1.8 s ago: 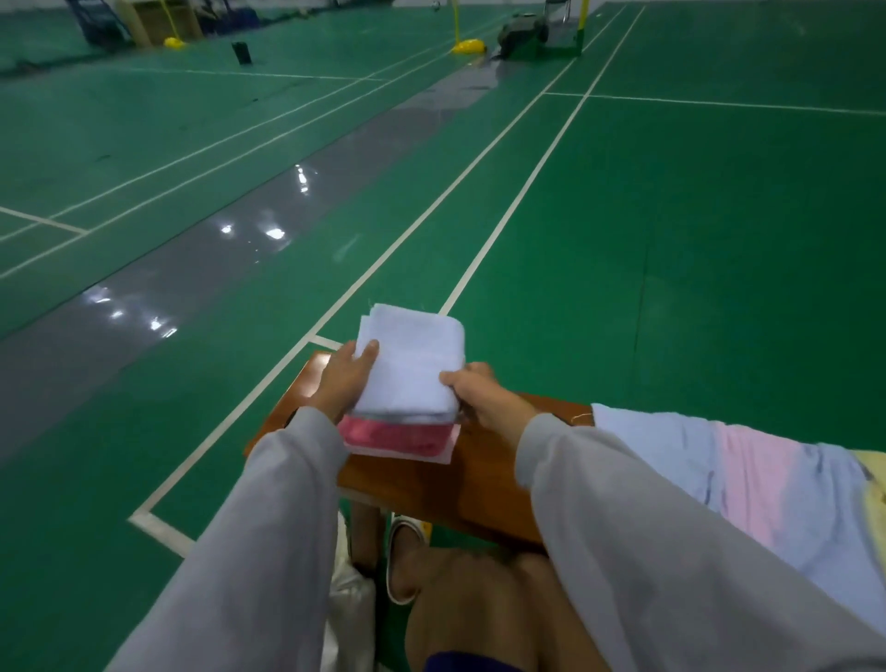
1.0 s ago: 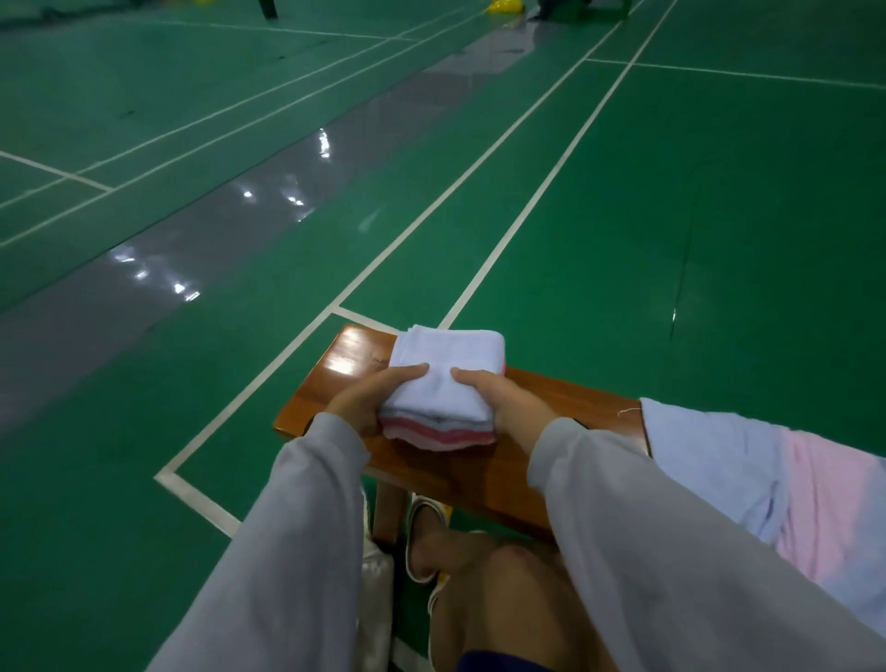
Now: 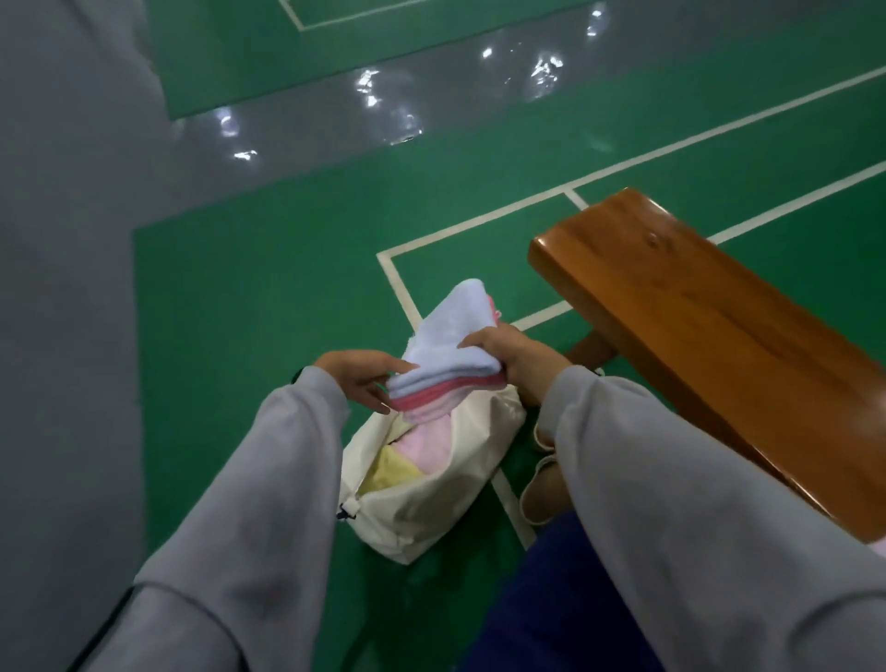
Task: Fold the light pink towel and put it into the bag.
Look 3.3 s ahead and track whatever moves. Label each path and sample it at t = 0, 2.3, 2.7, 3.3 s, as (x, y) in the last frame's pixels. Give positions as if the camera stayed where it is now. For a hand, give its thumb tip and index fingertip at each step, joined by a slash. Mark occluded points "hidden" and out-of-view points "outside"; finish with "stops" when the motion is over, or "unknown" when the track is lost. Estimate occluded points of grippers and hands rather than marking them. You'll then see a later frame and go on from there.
stack of folded white and pink towels: (447, 355) (430, 431) (439, 429) (445, 430)
right hand: (463, 346)/(471, 340) (458, 437)/(459, 433) (468, 435)/(467, 429) (475, 412)/(464, 423)

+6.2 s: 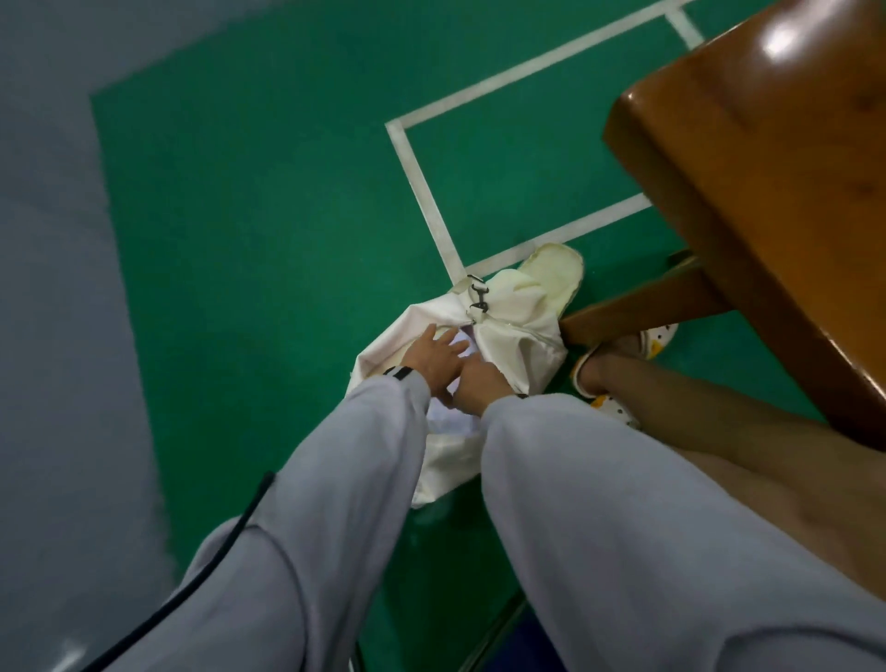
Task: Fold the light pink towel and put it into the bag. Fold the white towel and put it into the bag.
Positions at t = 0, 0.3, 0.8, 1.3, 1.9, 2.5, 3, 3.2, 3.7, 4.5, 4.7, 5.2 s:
stack of folded white and pink towels: (451, 395) (473, 414) hidden hidden hidden hidden hidden hidden hidden hidden hidden hidden
left hand: (451, 400)/(470, 354) (505, 335)/(510, 318) outside/(837, 246) outside outside unknown
right hand: (457, 391)/(469, 376) (510, 360)/(515, 332) outside outside outside outside unknown

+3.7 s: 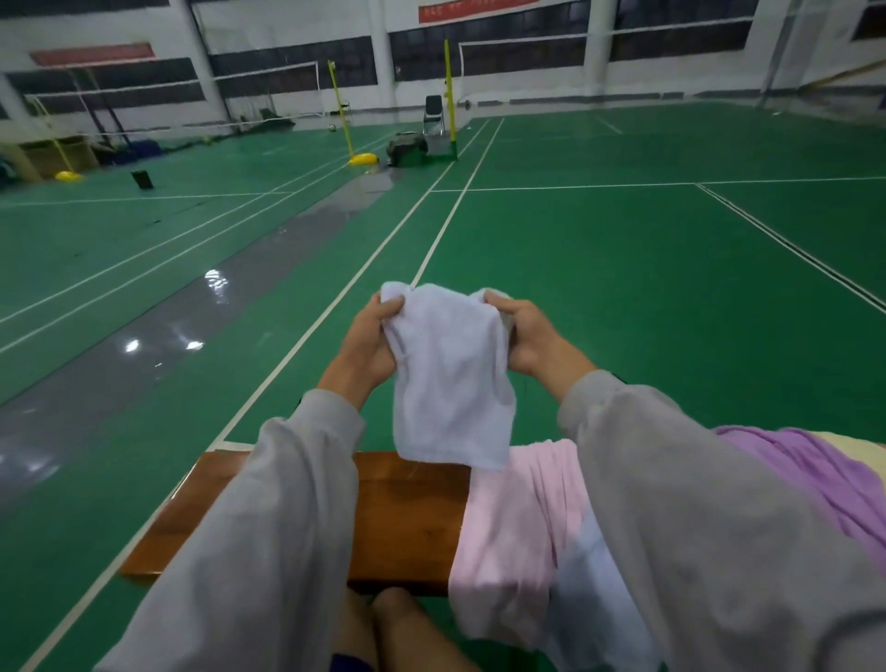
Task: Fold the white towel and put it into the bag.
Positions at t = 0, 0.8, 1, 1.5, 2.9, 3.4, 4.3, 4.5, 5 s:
bluish-white towel with dark stripe: (450, 374) (458, 412) (466, 418) (445, 508) (439, 436) (446, 430) (418, 439) (406, 388) (410, 412)
left hand: (409, 302)/(417, 300) (452, 348)/(462, 366) (379, 289)/(393, 302) (345, 344)/(343, 328) (336, 358)/(346, 354) (337, 378)/(341, 391) (316, 338)/(326, 344) (305, 324)/(304, 315) (290, 307)/(285, 307)
right hand: (482, 299)/(478, 306) (490, 266)/(474, 279) (521, 262)/(499, 294) (518, 317)/(500, 321) (507, 292)/(497, 308) (508, 274)/(488, 294) (514, 293)/(524, 306) (505, 266)/(508, 271) (501, 302)/(512, 291)

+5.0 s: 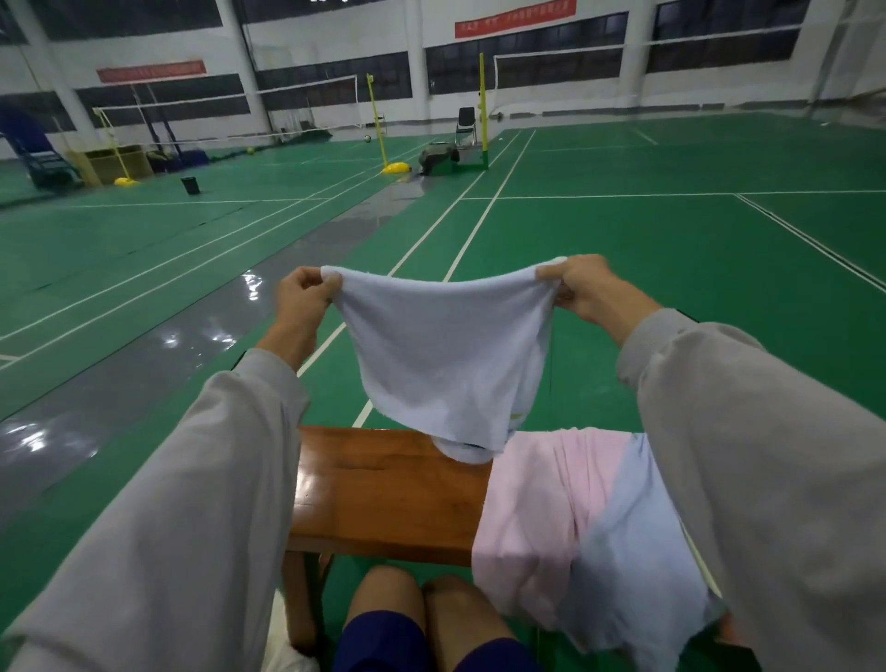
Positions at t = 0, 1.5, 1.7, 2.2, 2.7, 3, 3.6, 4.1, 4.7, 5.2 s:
bluish-white towel with dark stripe: (450, 355) (455, 369) (459, 372) (462, 367) (448, 357) (438, 367) (494, 355) (512, 356) (486, 339) (425, 341)
left hand: (337, 279)/(333, 279) (315, 309)/(321, 309) (344, 331)/(333, 323) (363, 318)/(354, 318) (339, 309)/(338, 321) (327, 311)/(329, 315) (358, 320)/(362, 309) (486, 350)/(488, 344) (365, 311)/(363, 318) (326, 282)/(329, 279)
right hand: (532, 280)/(543, 270) (565, 297)/(563, 290) (569, 295)/(555, 291) (558, 273)/(561, 275) (537, 270)/(531, 276) (516, 272)/(528, 287) (500, 267)/(504, 277) (484, 223)/(484, 235) (558, 236)/(562, 244) (532, 258)/(519, 260)

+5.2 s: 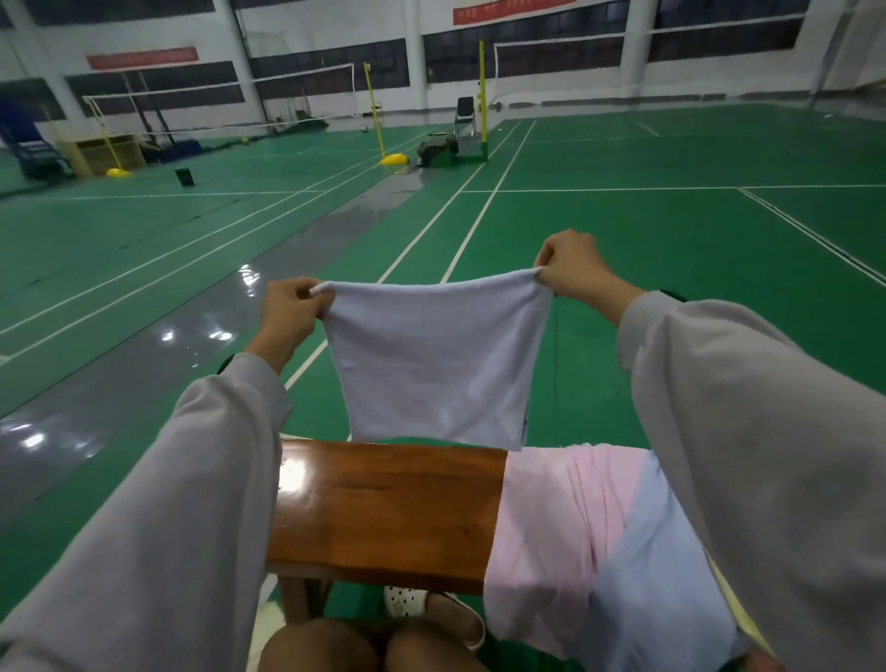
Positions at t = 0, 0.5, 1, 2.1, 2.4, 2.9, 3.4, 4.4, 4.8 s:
bluish-white towel with dark stripe: (436, 360) (419, 345) (414, 549) (429, 518) (430, 517) (399, 524) (367, 524) (369, 510) (365, 506)
left hand: (329, 297)/(332, 293) (317, 288)/(318, 282) (318, 482)/(315, 486) (345, 475)/(340, 484) (369, 509)/(346, 507) (368, 501)/(348, 504) (342, 472)/(344, 512) (381, 498)/(373, 468) (376, 497)/(370, 467)
right hand: (551, 272)/(537, 273) (550, 260)/(535, 260) (538, 446)/(532, 444) (524, 451)/(525, 455) (493, 484)/(508, 487) (446, 474)/(460, 461) (340, 482)/(345, 525) (387, 496)/(402, 465) (373, 500)/(396, 468)

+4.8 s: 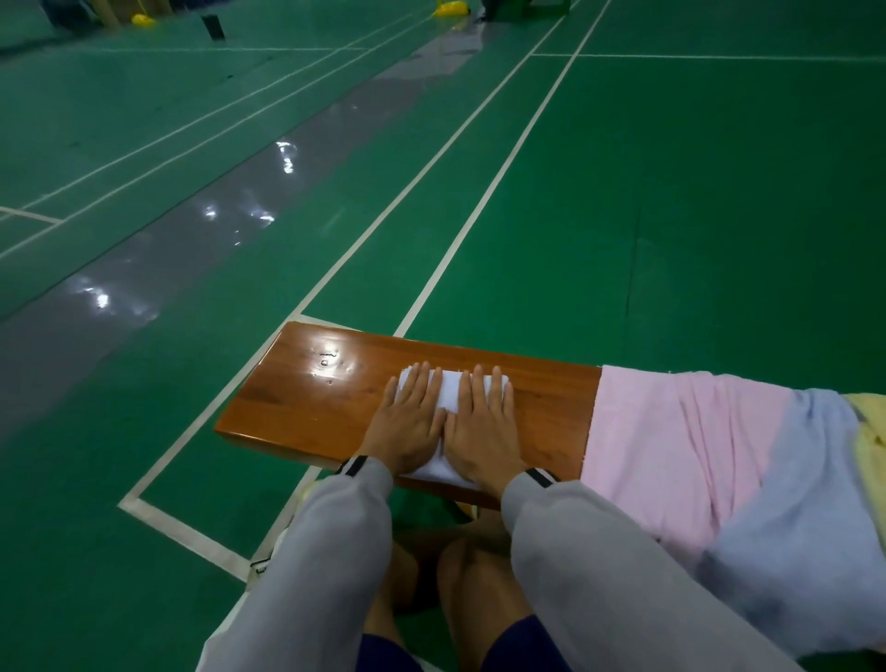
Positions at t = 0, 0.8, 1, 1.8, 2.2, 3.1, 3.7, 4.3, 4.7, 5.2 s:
bluish-white towel with dark stripe: (446, 424) (505, 392) (521, 405) (624, 479) stops
light pink towel: (671, 446) (671, 446) (671, 446) (661, 478) (658, 454) (730, 371) (745, 354) (669, 267) (679, 267) (703, 281)
left hand: (444, 406)/(435, 371) (492, 397)/(482, 361) (500, 390)/(494, 365) (693, 414)/(704, 440) (704, 307)/(698, 332) (614, 232)/(605, 238) (662, 261)/(673, 287) (584, 109)/(576, 131) (524, 138)/(550, 124) (514, 144)/(531, 129)
right hand: (441, 409)/(466, 375) (498, 385)/(520, 354) (515, 394)/(528, 358) (686, 433)/(680, 435) (738, 331)/(650, 364) (772, 195)/(755, 212) (821, 171)/(775, 179) (869, 156)/(864, 169) outside outside

